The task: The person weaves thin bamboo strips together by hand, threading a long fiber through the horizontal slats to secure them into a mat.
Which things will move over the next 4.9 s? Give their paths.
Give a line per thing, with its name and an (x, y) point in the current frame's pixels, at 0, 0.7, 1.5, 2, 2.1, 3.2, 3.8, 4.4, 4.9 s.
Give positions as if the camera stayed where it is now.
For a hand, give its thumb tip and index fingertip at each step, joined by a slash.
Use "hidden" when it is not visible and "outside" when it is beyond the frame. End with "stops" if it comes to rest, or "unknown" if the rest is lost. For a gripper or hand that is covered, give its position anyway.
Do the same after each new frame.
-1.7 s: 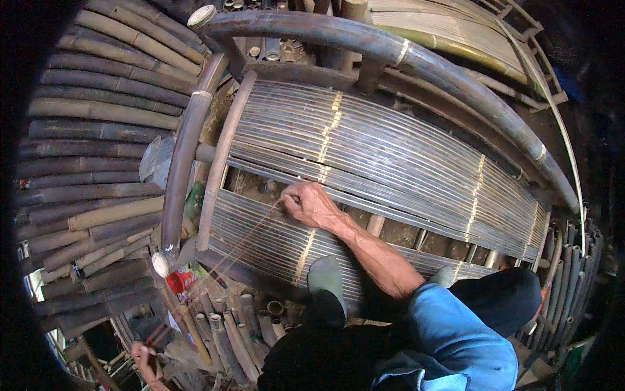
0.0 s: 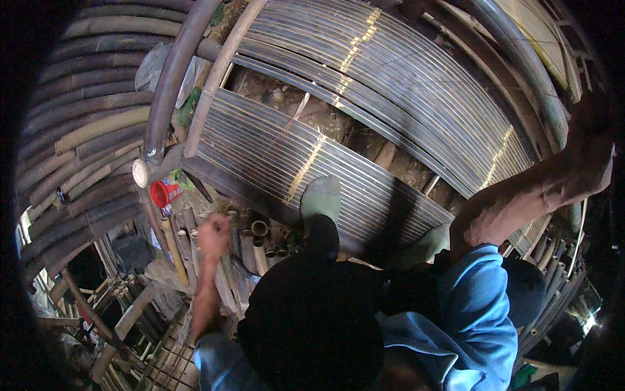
thin reddish-brown binding fiber: (273, 147) (378, 5) (207, 180) (286, 130) (286, 130) (209, 153) (220, 144) (231, 136) (298, 113)
long thin dark bamboo slat: (425, 163) (425, 163) (425, 163) (425, 163) (425, 163) (425, 163) (399, 167) (414, 181) (415, 183)
left hand: (226, 220)/(224, 220) (250, 173)/(244, 142) (151, 191)/(140, 179) (275, 139)/(269, 132) (272, 138)/(267, 134) (144, 144)/(150, 163) (136, 163)/(144, 176) (103, 149)/(107, 137) (291, 104)/(292, 99)

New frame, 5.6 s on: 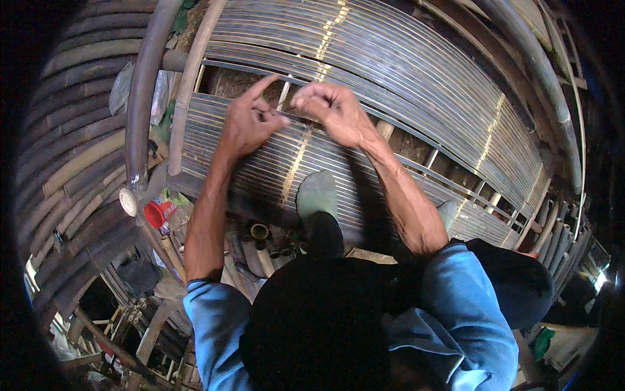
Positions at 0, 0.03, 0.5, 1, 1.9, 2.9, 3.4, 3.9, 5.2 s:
thin reddish-brown binding fiber: (285, 109) (277, 105) (226, 128) (215, 170) (249, 137) (230, 166) (266, 144) (273, 123) (272, 142)
left hand: (275, 116)/(269, 75) (268, 115)/(261, 78) (102, 265)/(99, 255) (137, 270)/(131, 262) (217, 170)/(224, 183) (182, 223)/(189, 241) (234, 199)/(235, 202) (269, 120)/(264, 134) (269, 178)/(275, 177)
right hand: (302, 106)/(297, 110) (305, 100)/(301, 105) (344, 58)/(345, 60) (308, 117)/(313, 119) (316, 116)/(319, 122) (272, 133)/(271, 137) (256, 172)/(253, 176) (276, 164)/(277, 174) (274, 157)/(274, 162)

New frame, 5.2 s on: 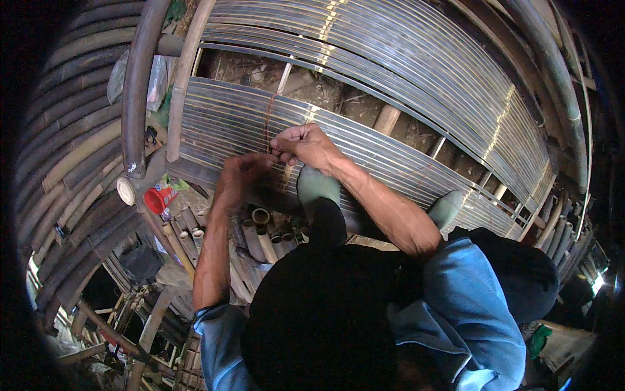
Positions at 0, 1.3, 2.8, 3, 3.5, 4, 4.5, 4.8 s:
thin reddish-brown binding fiber: (269, 127) (239, 126) (266, 120) (266, 120) (266, 120) (266, 120) (266, 120) hidden
thin reddish-brown binding fiber: hidden hidden hidden hidden hidden (419, 171) (405, 155) (373, 155)
left hand: (267, 165)/(273, 164) (214, 151)/(216, 155) (330, 114)/(324, 104) (312, 93)/(308, 90) (352, 144)/(345, 143) (407, 170)/(408, 167) (396, 167)/(390, 165) (282, 138)/(286, 142)
right hand: (271, 143)/(272, 148) (278, 136)/(260, 130) (454, 95)/(452, 89) (447, 107)/(447, 104) (488, 144)/(488, 140) (443, 171)/(440, 177) (432, 153)/(431, 142) (442, 157)/(436, 155)

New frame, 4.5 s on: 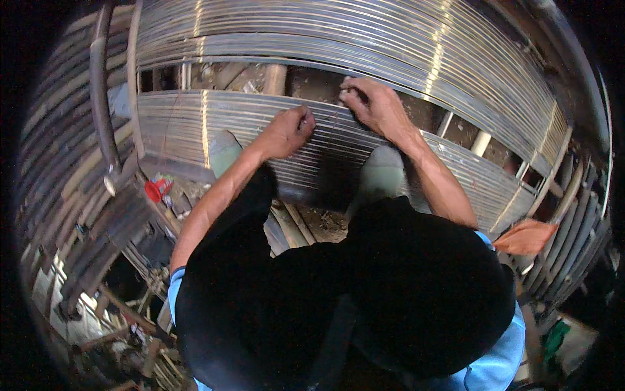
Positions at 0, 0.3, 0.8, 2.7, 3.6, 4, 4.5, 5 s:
thin reddish-brown binding fiber: (322, 109) (270, 117) (320, 81) (282, 117) (309, 130) (336, 117) (328, 108) (333, 108)
left hand: (310, 124)/(306, 124) (175, 125)/(182, 126) (275, 70)/(282, 66) (222, 116)/(209, 120) (271, 145)/(267, 160) (310, 118)/(302, 101) (306, 107)/(307, 100) (323, 108)/(318, 99)
right hand: (346, 100)/(347, 87) (372, 104)/(369, 103) (358, 96)/(359, 83) (367, 112)/(371, 115) (357, 112)/(348, 103) stops

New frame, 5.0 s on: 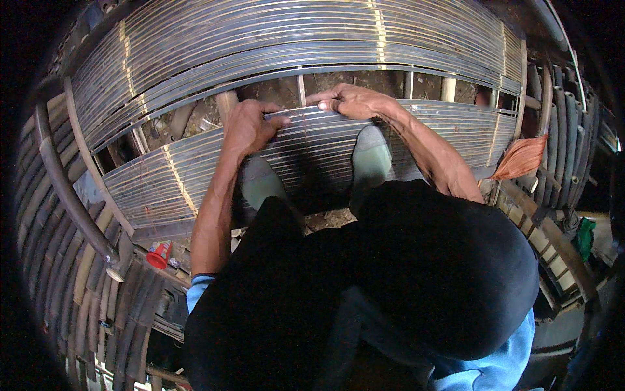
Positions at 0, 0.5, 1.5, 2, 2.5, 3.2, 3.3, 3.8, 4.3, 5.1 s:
thin reddish-brown binding fiber: (293, 113) (267, 120) (296, 111) (294, 111) (268, 163) (274, 162) (252, 199) (247, 211) hidden hidden
thin reddish-brown binding fiber: hidden hidden hidden hidden hidden hidden hidden hidden (396, 111) (407, 85)
left hand: (284, 117)/(276, 110) (232, 134)/(223, 130) (279, 113)/(275, 108) (275, 113)/(272, 108) (232, 226)/(233, 230) (196, 234)/(216, 254) (197, 231)/(218, 254) (196, 228)/(210, 248) (244, 104)/(231, 88) (292, 93)/(291, 93)
right hand: (320, 105)/(304, 103) (317, 106)/(304, 104) (320, 105)/(307, 105) (319, 105)/(306, 105) (316, 106)/(304, 106) (313, 112)/(306, 93) (294, 133)/(290, 115) (278, 171)/(278, 160) (413, 123)/(422, 123) (462, 102)/(461, 90)

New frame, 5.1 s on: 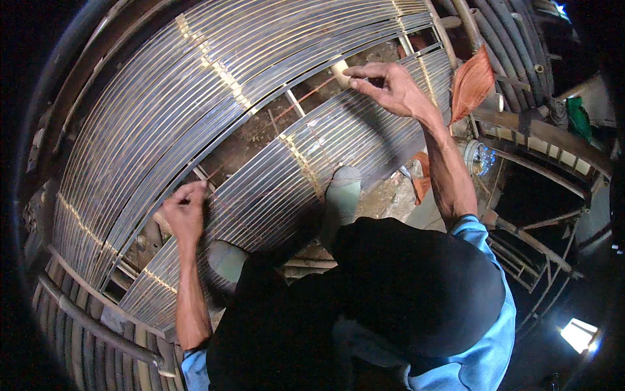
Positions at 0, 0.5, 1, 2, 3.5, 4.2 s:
thin reddish-brown binding fiber: (288, 109) (300, 110) (358, 123) (336, 142) (298, 124) (389, 194)
left hand: (201, 182)/(202, 181) (290, 109)/(291, 116) (279, 129)/(277, 131) (320, 121)/(310, 145) unknown
right hand: (354, 85)/(349, 71) (307, 103)/(297, 100) (454, 104)/(452, 115) (368, 153)/(371, 139) (385, 219)/(389, 206) (417, 203)/(421, 200)

